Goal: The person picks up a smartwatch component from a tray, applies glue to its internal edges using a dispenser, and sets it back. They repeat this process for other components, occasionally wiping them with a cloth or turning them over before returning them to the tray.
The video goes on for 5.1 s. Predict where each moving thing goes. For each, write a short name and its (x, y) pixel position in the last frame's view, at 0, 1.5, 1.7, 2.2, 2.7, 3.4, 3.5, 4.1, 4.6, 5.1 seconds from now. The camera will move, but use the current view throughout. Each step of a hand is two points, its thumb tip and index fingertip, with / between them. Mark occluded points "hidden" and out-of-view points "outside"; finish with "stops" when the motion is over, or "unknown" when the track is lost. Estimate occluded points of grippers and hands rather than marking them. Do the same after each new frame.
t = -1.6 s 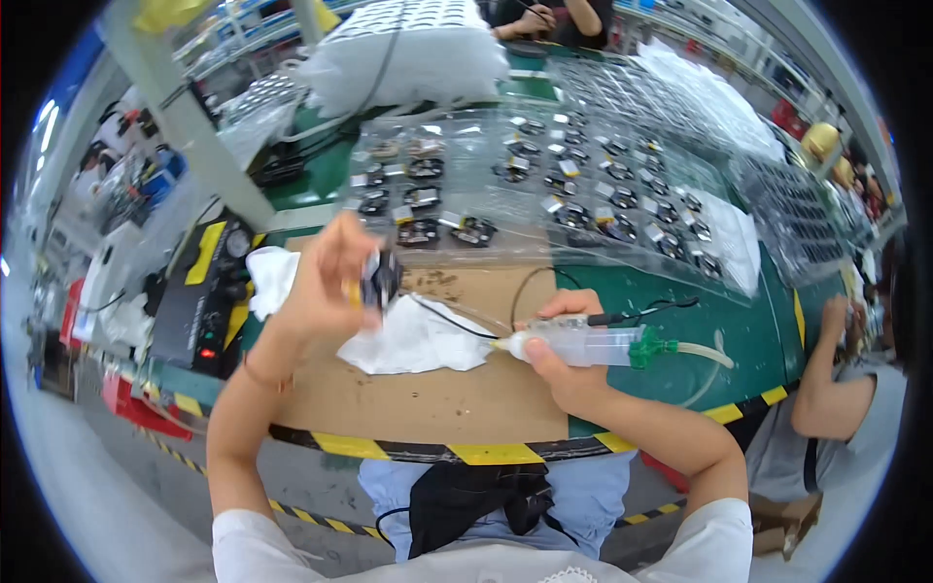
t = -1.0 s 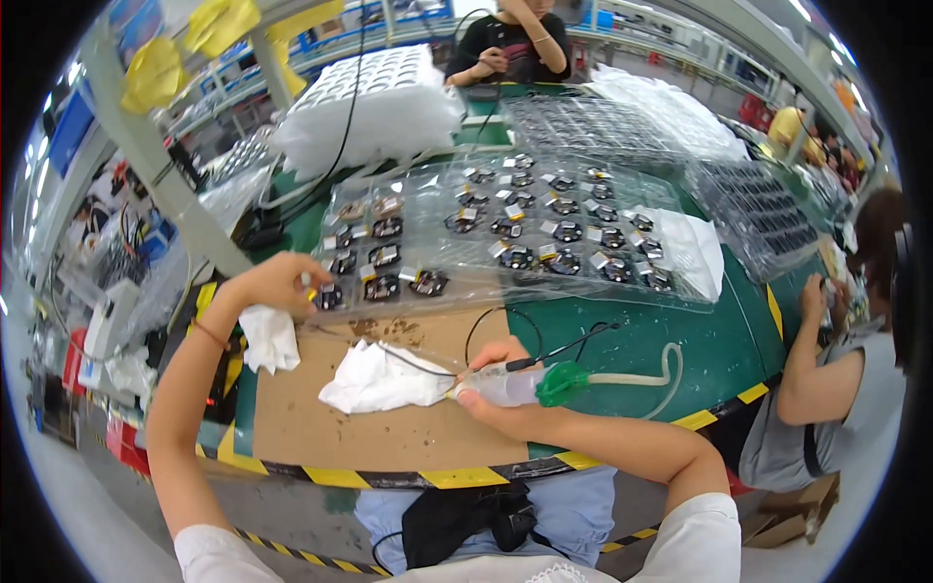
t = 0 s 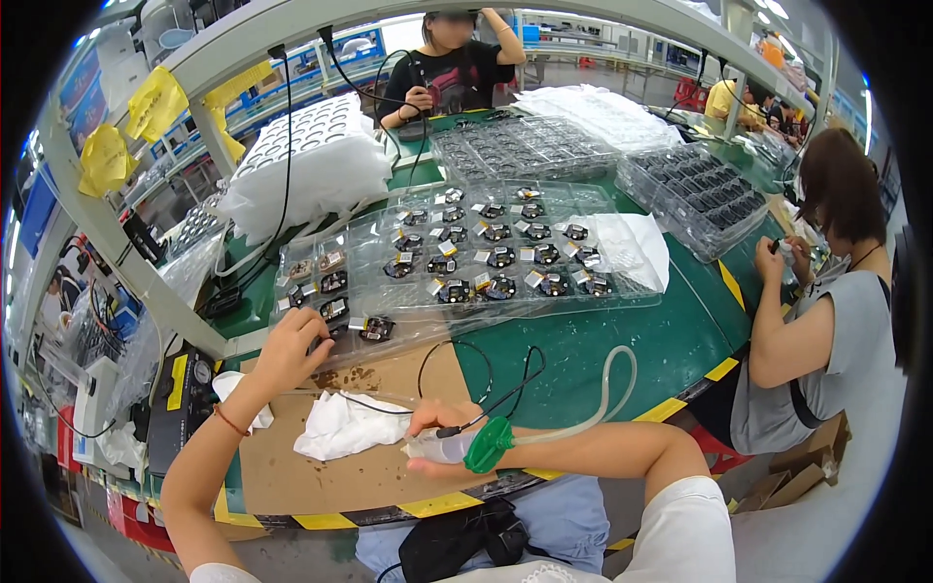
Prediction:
glue dispenser syringe with green cap: (455, 446) (469, 418) (471, 411) (472, 406) (476, 404) (468, 412) stops
black smartwatch component: (332, 337) (409, 518) (416, 520) (411, 510) (415, 517) (419, 494) (411, 492) (376, 501) (375, 502) hidden
left hand: (329, 348)/(322, 338) (402, 548)/(436, 521) (403, 548)/(456, 518) (401, 522)/(455, 512) (404, 537)/(458, 521) (397, 510)/(444, 500) (394, 508)/(439, 499) (383, 533)/(406, 531) (377, 534)/(399, 530) (356, 541)/(391, 543)
right hand: (415, 469)/(414, 431) (417, 440)/(424, 405) (417, 431)/(427, 400) (421, 424)/(431, 392) (424, 422)/(433, 392) (419, 431)/(423, 395) (418, 432)/(423, 398) (423, 437)/(426, 397) stops

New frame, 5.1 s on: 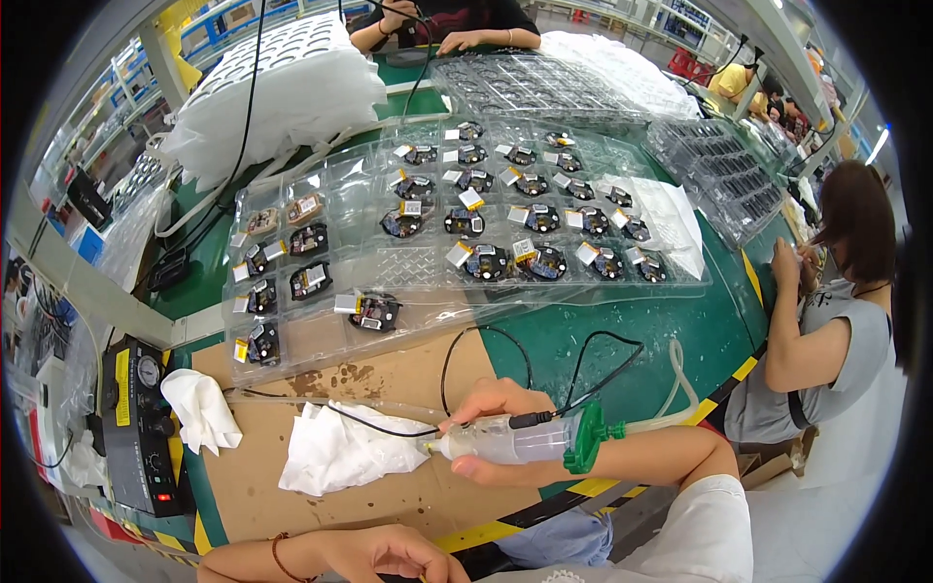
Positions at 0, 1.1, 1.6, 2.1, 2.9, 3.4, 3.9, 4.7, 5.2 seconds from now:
glue dispenser syringe with green cap: (522, 440) (464, 425) (475, 433) (493, 443) (516, 447) stops
black smartwatch component: hidden hidden outside outside hidden hidden (455, 537) (443, 536) (439, 535)
left hand: outside outside outside outside/(425, 581) outside outside/(469, 566) (444, 556)/(462, 517) (431, 558)/(435, 514) (433, 558)/(436, 514)
right hand: (456, 468)/(458, 415) (425, 466)/(435, 413) (428, 471)/(436, 418) (433, 468)/(445, 414) stops

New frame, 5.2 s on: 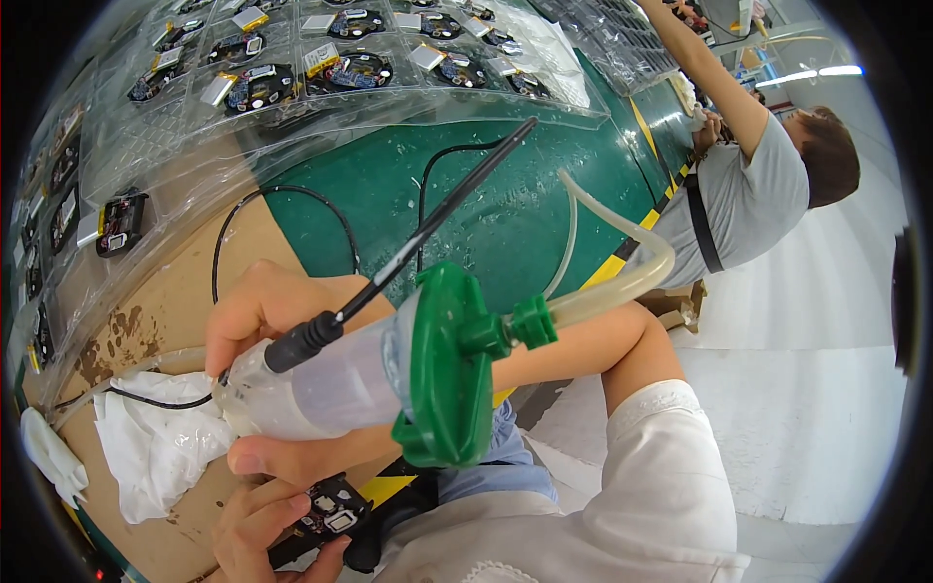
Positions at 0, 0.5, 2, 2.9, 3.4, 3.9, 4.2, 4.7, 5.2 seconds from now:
glue dispenser syringe with green cap: (350, 380) (352, 382) (333, 383) (364, 367) (352, 343) (349, 357) (352, 345) (350, 344) (327, 367)
black smartwatch component: (321, 517) (322, 516) (333, 502) hidden (61, 293) (68, 275) (71, 274) (71, 277) hidden
left hand: (332, 541)/(298, 501) (336, 539)/(308, 501) (341, 519)/(303, 489) unknown
right hand: (246, 456)/(233, 368) (249, 452)/(233, 368) (302, 468)/(264, 327) (296, 432)/(266, 340) (276, 416)/(257, 334) (271, 430)/(252, 343) (277, 412)/(262, 326) (263, 419)/(250, 332) (267, 459)/(240, 371)

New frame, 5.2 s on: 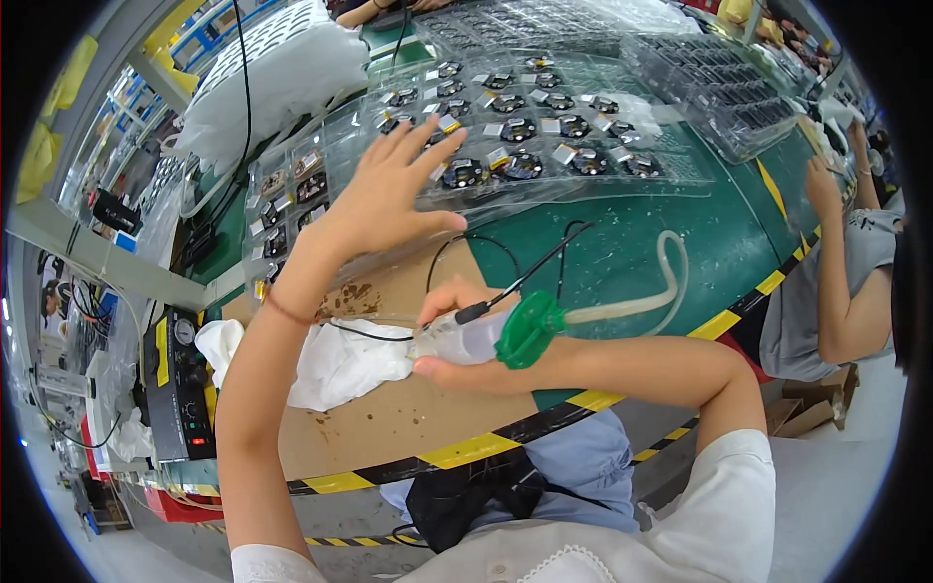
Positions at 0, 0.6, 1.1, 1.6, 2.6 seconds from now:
glue dispenser syringe with green cap: (481, 337) (457, 347) (447, 360) (462, 355) (469, 339)
clear plastic tray of smartwatch components: (518, 124) (522, 116) (497, 55) (415, 100) (384, 152)
left hand: (457, 217)/(460, 136) (474, 182)/(472, 129) (428, 113)/(412, 61) (321, 196)/(308, 140) (363, 260)/(346, 202)
right hand: (424, 377)/(429, 326) (406, 382)/(409, 330) (405, 398)/(402, 342) (408, 390)/(411, 342) (411, 381)/(419, 335)

